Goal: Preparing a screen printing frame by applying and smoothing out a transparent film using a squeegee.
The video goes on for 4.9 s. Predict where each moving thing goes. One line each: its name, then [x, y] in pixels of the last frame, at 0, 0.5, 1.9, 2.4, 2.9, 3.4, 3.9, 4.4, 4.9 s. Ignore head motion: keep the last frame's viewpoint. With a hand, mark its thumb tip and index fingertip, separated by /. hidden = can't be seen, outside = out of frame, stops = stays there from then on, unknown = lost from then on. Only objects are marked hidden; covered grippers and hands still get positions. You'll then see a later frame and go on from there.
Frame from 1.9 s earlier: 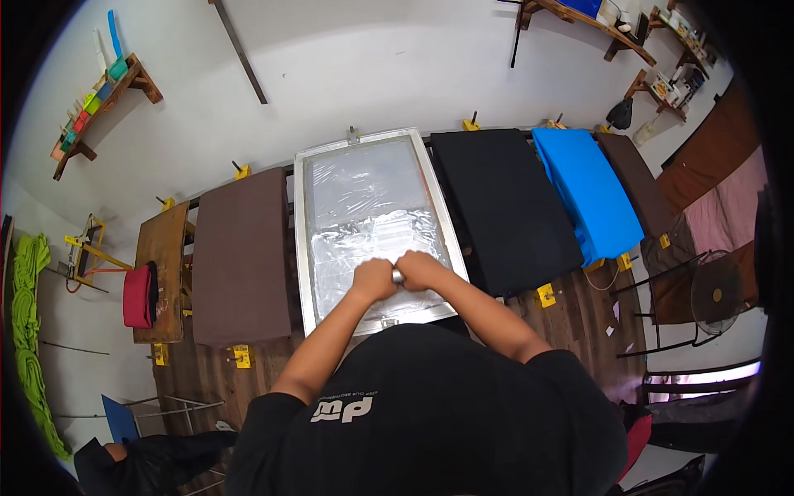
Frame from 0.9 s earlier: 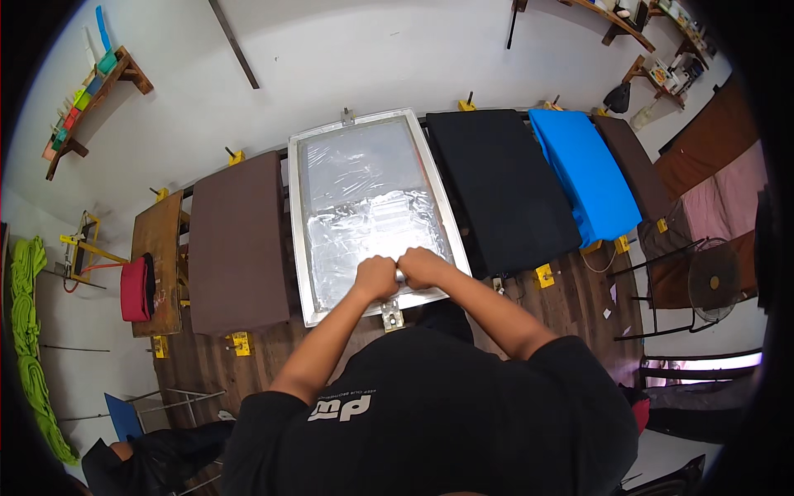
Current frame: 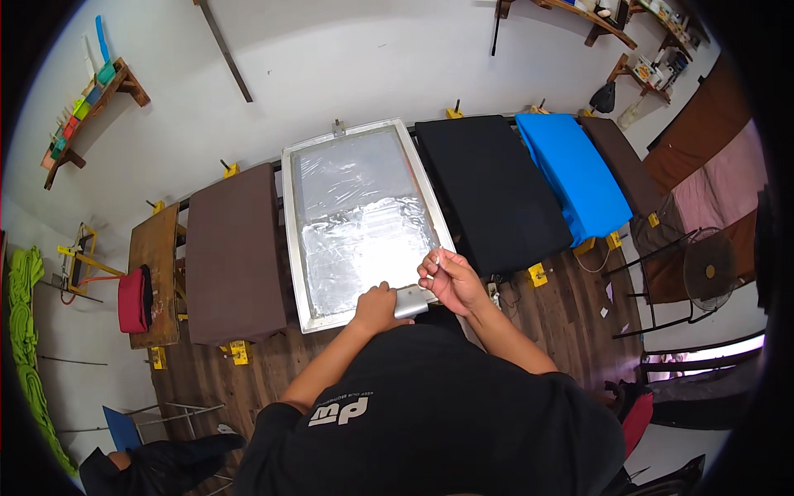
aluminum screen printing frame: [363, 216] [363, 216] [369, 209] [311, 193] [206, 246] [190, 264] stops
metal-handled squeegee: [406, 301] [407, 300] [219, 338] stops
left hand: [410, 324]/[390, 300] [416, 321]/[391, 300] [284, 292]/[296, 307] [229, 286]/[246, 291] [170, 308]/[181, 312] [168, 317]/[179, 322] [171, 308]/[181, 315] [172, 307]/[184, 316] [173, 308]/[181, 322]
right hand: [442, 249]/[437, 263] [449, 258]/[446, 268] [459, 251]/[458, 257] [427, 234]/[428, 243] [303, 285]/[307, 288] [287, 298]/[294, 303] [289, 297]/[294, 306] [288, 294]/[298, 301] [289, 289]/[298, 295]

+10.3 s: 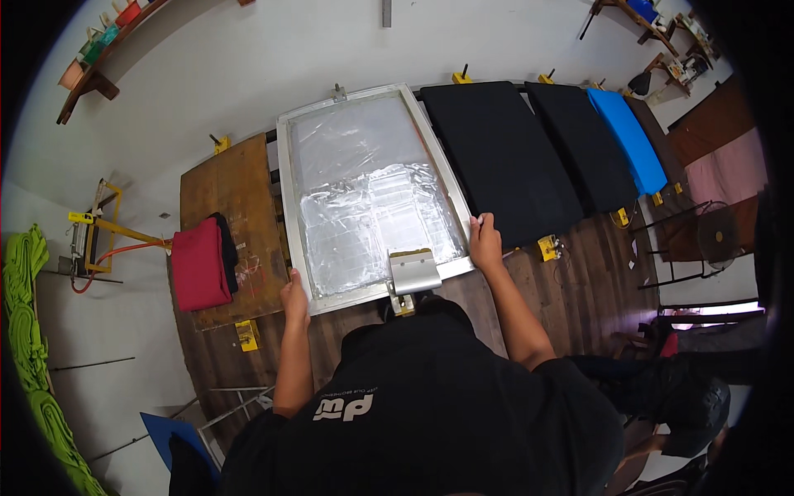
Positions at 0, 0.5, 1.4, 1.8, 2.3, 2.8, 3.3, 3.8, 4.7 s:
metal-handled squeegee: [414, 272] [414, 272] [414, 272] [414, 272] [414, 272] [414, 272] [414, 272] [417, 273] [412, 254]
left hand: [293, 268]/[307, 284] [298, 270]/[307, 289] [305, 273]/[307, 283] [304, 273]/[308, 283] [301, 273]/[304, 284] [300, 273]/[303, 284] [299, 274]/[300, 282] [411, 298]/[403, 268] [411, 266]/[401, 256]
right hand: [474, 218]/[481, 220] [471, 226]/[478, 229] [506, 325]/[507, 327] [484, 297]/[490, 305] [495, 306]/[501, 313] [484, 303]/[490, 309] [496, 299]/[504, 301] [448, 267]/[440, 256] [428, 243]/[425, 241]

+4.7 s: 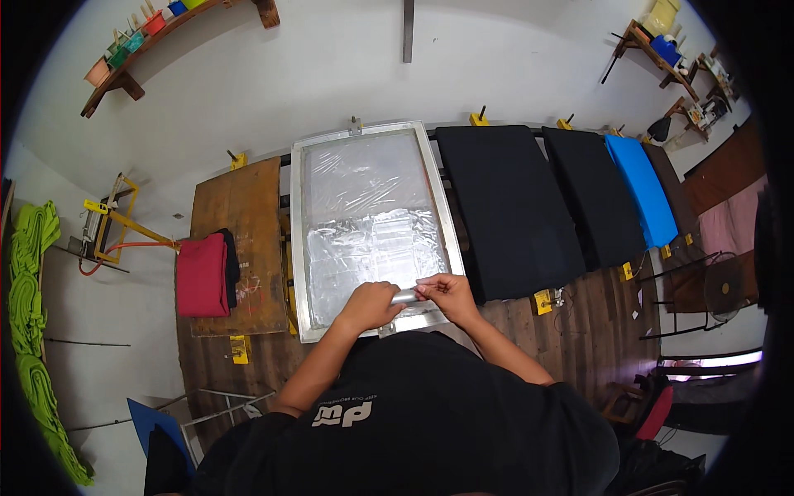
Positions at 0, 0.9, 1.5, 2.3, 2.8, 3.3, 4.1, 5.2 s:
metal-handled squeegee: [402, 298] [409, 310] [404, 321] [404, 321] [404, 321] [404, 321] [406, 317] [404, 287]
left hand: [403, 308]/[395, 296] [403, 327]/[403, 308] [387, 268]/[402, 264] [367, 241]/[376, 276] [355, 244]/[371, 256] [353, 248]/[368, 258] [401, 311]/[398, 305] [401, 296]/[399, 285]
right hand: [421, 287]/[419, 285] [417, 287]/[414, 271] [424, 266]/[395, 264] [373, 308]/[375, 291] [374, 299]/[368, 258] [384, 297]/[372, 276] [421, 281]/[413, 282] [433, 254]/[421, 261]

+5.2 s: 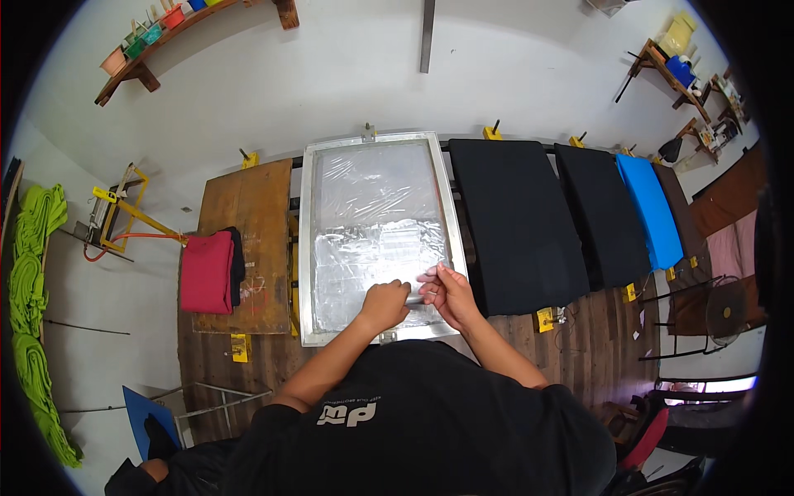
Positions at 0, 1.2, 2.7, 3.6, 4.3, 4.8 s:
metal-handled squeegee: [408, 298] [402, 291] [403, 300] [402, 298] [404, 322] [401, 295]
left hand: [405, 306]/[403, 295] [399, 296]/[394, 288] [395, 306]/[392, 298] [394, 301]/[393, 296] [396, 317]/[395, 310] [391, 298]/[390, 292]
right hand: [440, 266]/[427, 273] [408, 293]/[407, 288] [413, 304]/[411, 297] [413, 298]/[410, 295] [413, 315]/[411, 309] [412, 296]/[411, 293]

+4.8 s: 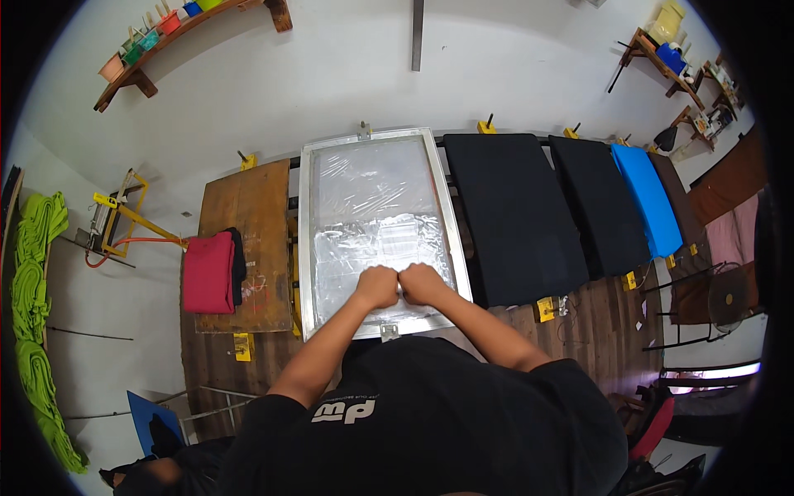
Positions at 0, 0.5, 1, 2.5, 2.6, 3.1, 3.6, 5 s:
metal-handled squeegee: [399, 289] [398, 271] [401, 281] [396, 270] [400, 284] [400, 272] [403, 277] [401, 280]
left hand: [390, 293]/[389, 287] [392, 280]/[391, 275] [393, 289]/[391, 285] [387, 277]/[388, 269] [390, 292]/[391, 285] [392, 280]/[392, 273] [393, 287]/[391, 283] [389, 288]/[388, 284]
right hand: [411, 291]/[410, 287] [408, 277]/[407, 272] [411, 287]/[410, 281] [408, 272]/[404, 268] [412, 289]/[409, 285] [410, 277]/[407, 274] [415, 285]/[412, 282] [412, 285]/[410, 282]

